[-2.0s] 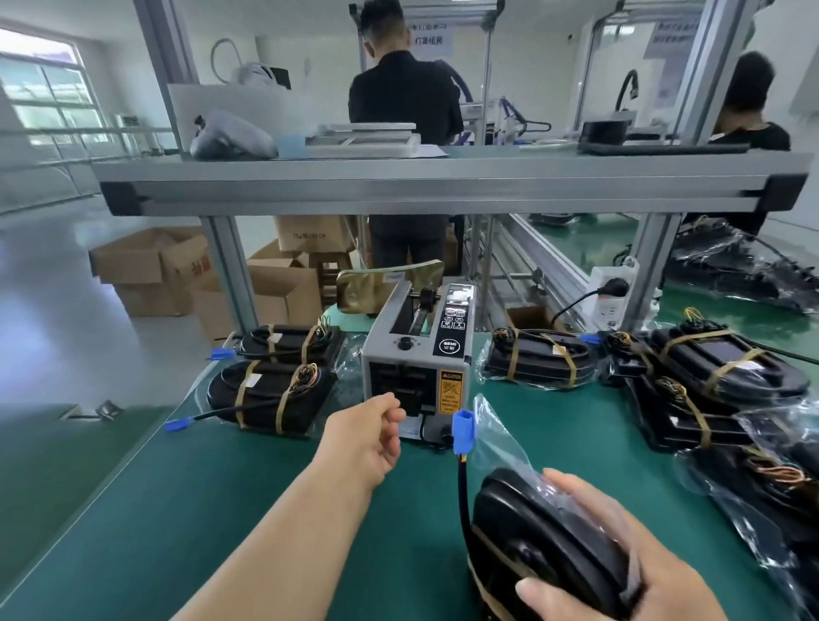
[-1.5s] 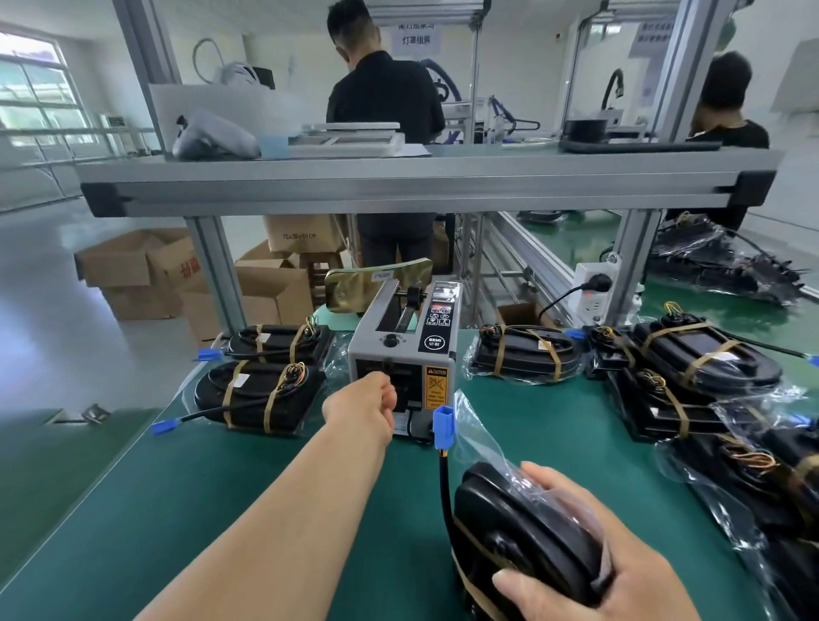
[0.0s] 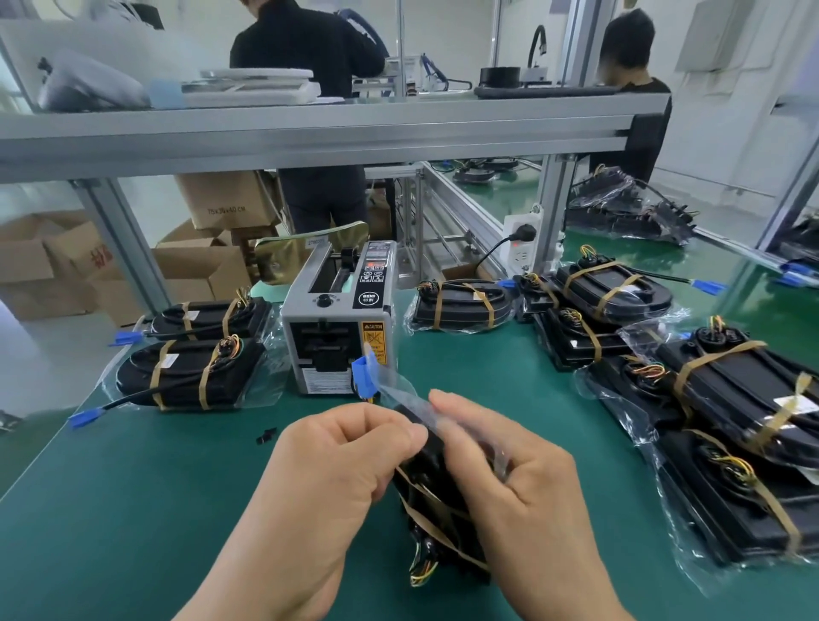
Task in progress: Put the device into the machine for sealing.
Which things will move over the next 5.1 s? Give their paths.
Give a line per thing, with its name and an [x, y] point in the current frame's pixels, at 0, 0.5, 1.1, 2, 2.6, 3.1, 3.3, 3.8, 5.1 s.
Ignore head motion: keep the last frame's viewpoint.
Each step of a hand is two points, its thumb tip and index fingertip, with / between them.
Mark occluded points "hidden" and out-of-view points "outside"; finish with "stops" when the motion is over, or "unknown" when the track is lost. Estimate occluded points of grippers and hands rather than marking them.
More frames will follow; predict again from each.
black device with rubber bands, clear film and blue connector: [442, 493] [434, 485] [423, 491] [423, 483] [424, 461] [439, 471] [427, 472] [435, 468] [391, 461]
left hand: [429, 447]/[417, 454] [416, 443]/[402, 453] [408, 434]/[395, 442] [407, 430]/[382, 395] [422, 442]/[381, 400] [411, 505]/[385, 379] [395, 497]/[392, 404] [434, 479]/[439, 449] [359, 340]/[364, 358]
right hand: [438, 421]/[423, 416] [467, 396]/[434, 409] [453, 400]/[424, 409] [451, 399]/[423, 406] [357, 502]/[376, 409] [472, 515]/[469, 397] [483, 528]/[455, 413] [435, 487]/[414, 424] [416, 502]/[409, 424]

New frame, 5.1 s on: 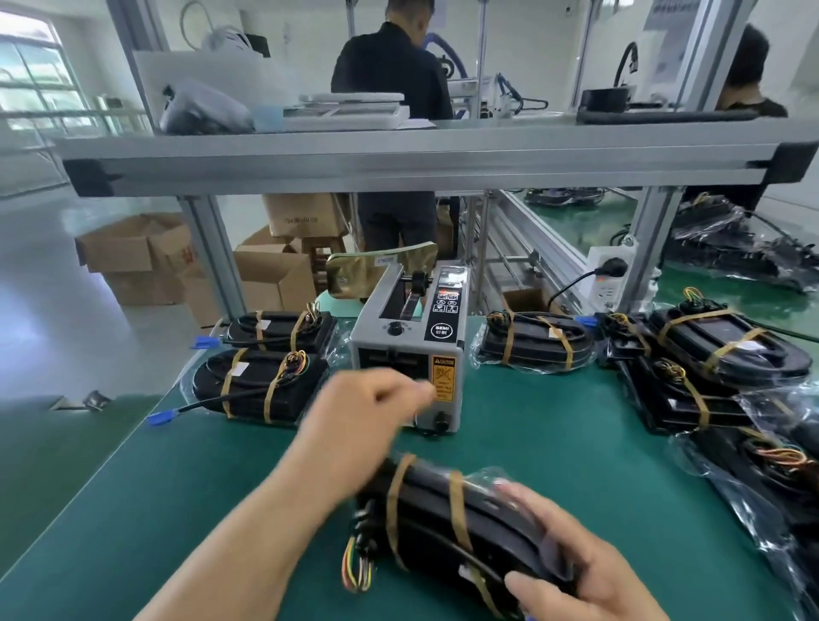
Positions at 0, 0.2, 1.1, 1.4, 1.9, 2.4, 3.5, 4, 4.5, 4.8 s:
black device with rubber bands, clear film and blue connector: [461, 528] [480, 507] [489, 529] [496, 563] [494, 567] [492, 567] [468, 529] [472, 526] [457, 536] [469, 549]
left hand: [436, 384]/[438, 404] [377, 384]/[383, 391] [471, 465]/[455, 490] [503, 517]/[503, 536] [490, 528]/[493, 541] [481, 519]/[470, 499] [390, 379]/[393, 384] [394, 373]/[388, 376] [380, 451]/[392, 458] [379, 443]/[386, 452]
right hand: [488, 586]/[483, 486] [518, 579]/[516, 498] [495, 586]/[508, 507] [552, 561]/[504, 509] [551, 573]/[502, 524] [540, 575]/[506, 522] [505, 618]/[500, 524] [497, 606]/[507, 511] [463, 557]/[474, 451] [389, 437]/[408, 418]

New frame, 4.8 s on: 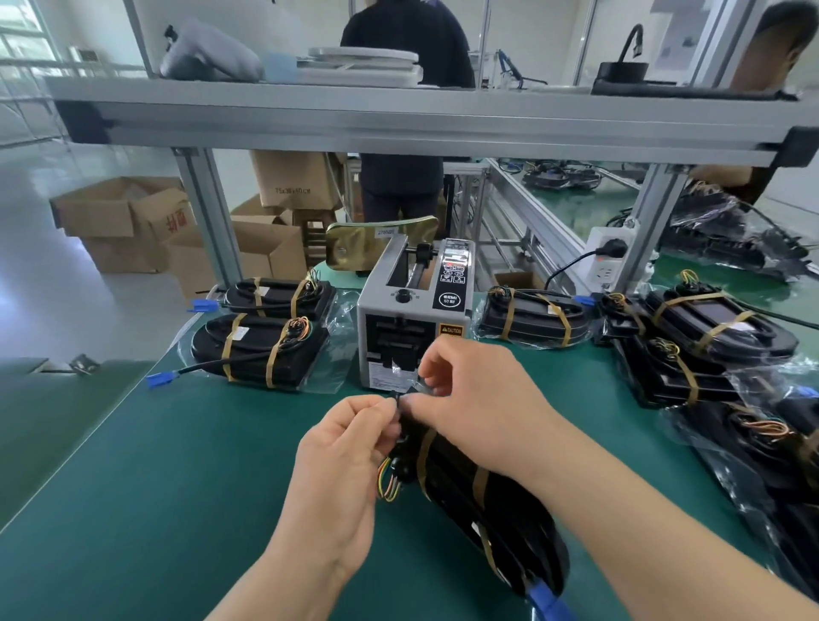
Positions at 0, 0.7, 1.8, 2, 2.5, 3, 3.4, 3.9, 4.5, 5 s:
black device with rubber bands, clear film and blue connector: [480, 502] [471, 503] [472, 504] [471, 505] [470, 504] [467, 504] [468, 504] [507, 488] [531, 458] [538, 469]
left hand: [391, 403]/[401, 410] [390, 406]/[397, 414] [403, 411]/[406, 419] [404, 413]/[404, 420] [405, 408]/[399, 414] [399, 397]/[402, 406] [418, 408]/[409, 404] [378, 363]/[391, 378] [398, 338]/[402, 345] [396, 334]/[388, 341]
right hand: [402, 398]/[420, 381] [408, 394]/[426, 405] [414, 387]/[427, 403] [414, 385]/[425, 401] [412, 387]/[424, 402] [411, 386]/[425, 403] [412, 368]/[430, 404] [454, 446]/[464, 429] [549, 534]/[554, 419] [532, 552]/[562, 430]

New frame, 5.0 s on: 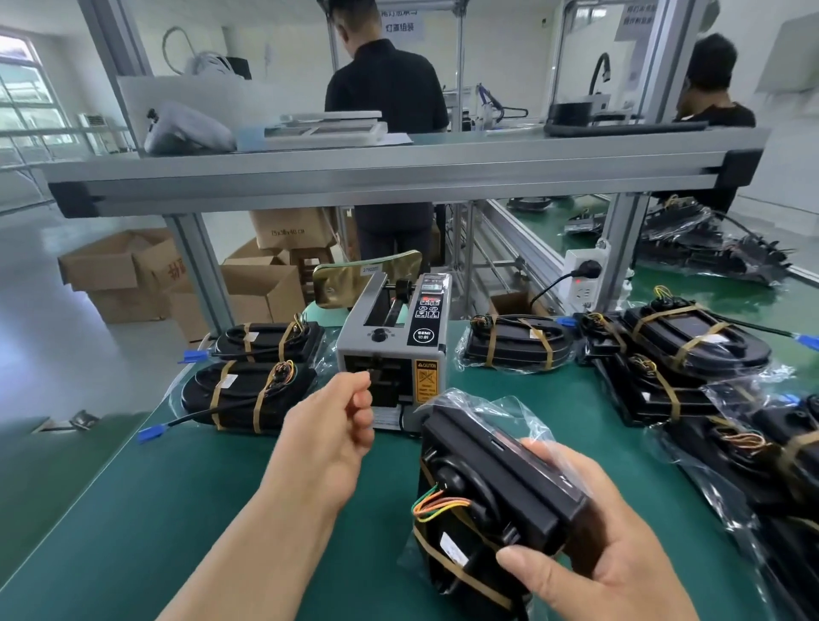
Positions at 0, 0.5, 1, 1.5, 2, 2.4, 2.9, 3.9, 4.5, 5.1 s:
black device with rubber bands, clear film and blue connector: [493, 506] [486, 541] [488, 535] [489, 540] [483, 541] [483, 537] [424, 499] [437, 517] [430, 509] [430, 520]
left hand: [369, 375]/[360, 383] [472, 484]/[462, 483] [478, 482]/[472, 486] [468, 488]/[456, 455] [484, 489]/[438, 449] [414, 439]/[388, 425] [441, 495]/[442, 427] [467, 555]/[466, 480] [376, 376]/[378, 386] [386, 400]/[380, 425]
right hand: [492, 592]/[512, 465] [475, 609]/[491, 478] [473, 616]/[487, 493] [463, 611]/[479, 492] [467, 620]/[489, 492] outside/[509, 480] [544, 539]/[557, 411] [514, 503]/[489, 463] [516, 535]/[500, 486] [505, 554]/[487, 512]

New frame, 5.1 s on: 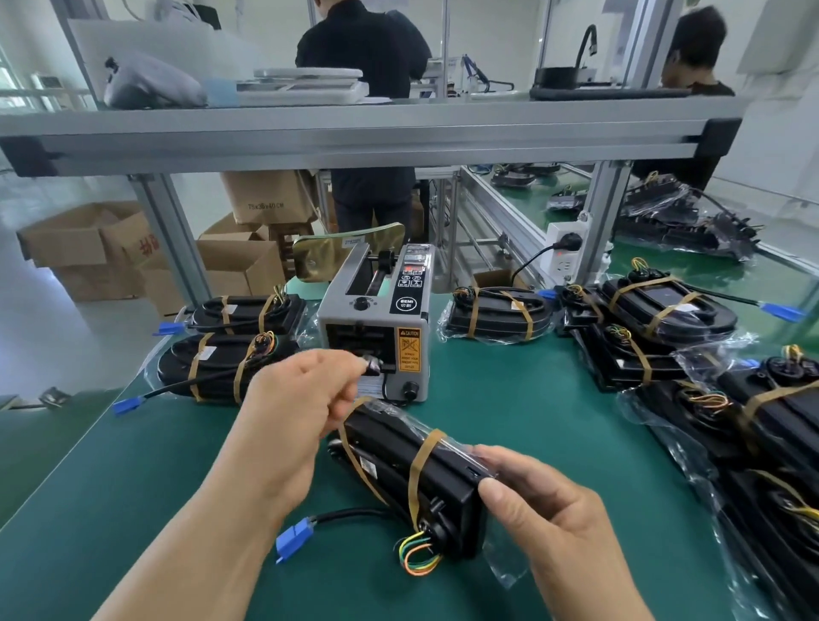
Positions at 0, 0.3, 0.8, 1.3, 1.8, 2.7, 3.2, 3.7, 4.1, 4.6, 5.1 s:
black device with rubber bands, clear film and blue connector: [412, 476] [416, 479] [420, 487] [419, 486] [421, 488] [397, 484] [390, 487] [385, 488] [390, 475] [403, 471] [409, 470]
left hand: [369, 363]/[363, 386] [467, 480]/[465, 497] [463, 475]/[468, 489] [466, 475]/[461, 482] [446, 453]/[436, 460] [372, 424]/[380, 416] [374, 401]/[372, 409] [358, 405]/[365, 407] [347, 357]/[349, 361] [367, 348]/[367, 347] [362, 362]/[361, 376]
right hand: [484, 505]/[467, 468] [484, 477]/[468, 458] [491, 488]/[469, 458] [482, 486]/[462, 472] [469, 486]/[460, 474] [446, 487]/[438, 460] [364, 427]/[382, 410] [350, 403]/[363, 412] [381, 392]/[386, 407] [403, 395]/[400, 410] [408, 395]/[406, 410]

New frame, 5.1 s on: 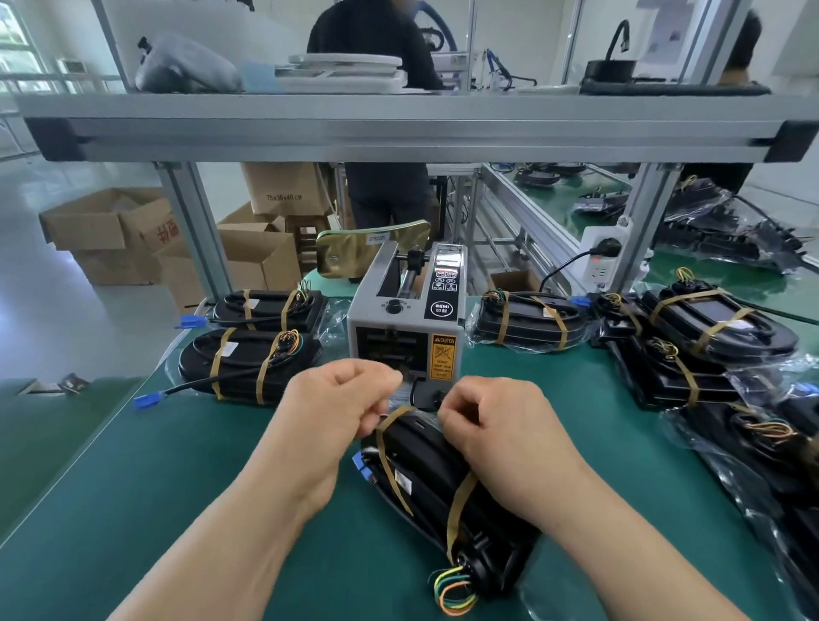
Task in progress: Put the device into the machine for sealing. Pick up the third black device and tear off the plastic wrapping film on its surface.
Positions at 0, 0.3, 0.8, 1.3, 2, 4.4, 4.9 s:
black device with rubber bands, clear film and blue connector: [448, 493] [445, 505] [446, 510] [446, 514] [440, 519] hidden [255, 288]
left hand: [400, 373]/[399, 388] [399, 416]/[401, 440] [409, 421]/[405, 433] [406, 427]/[398, 431] [404, 416]/[378, 430] unknown
right hand: [448, 410]/[445, 426] [437, 415]/[434, 433] [433, 413]/[430, 430] [432, 415]/[431, 434] [416, 404]/[427, 424] unknown

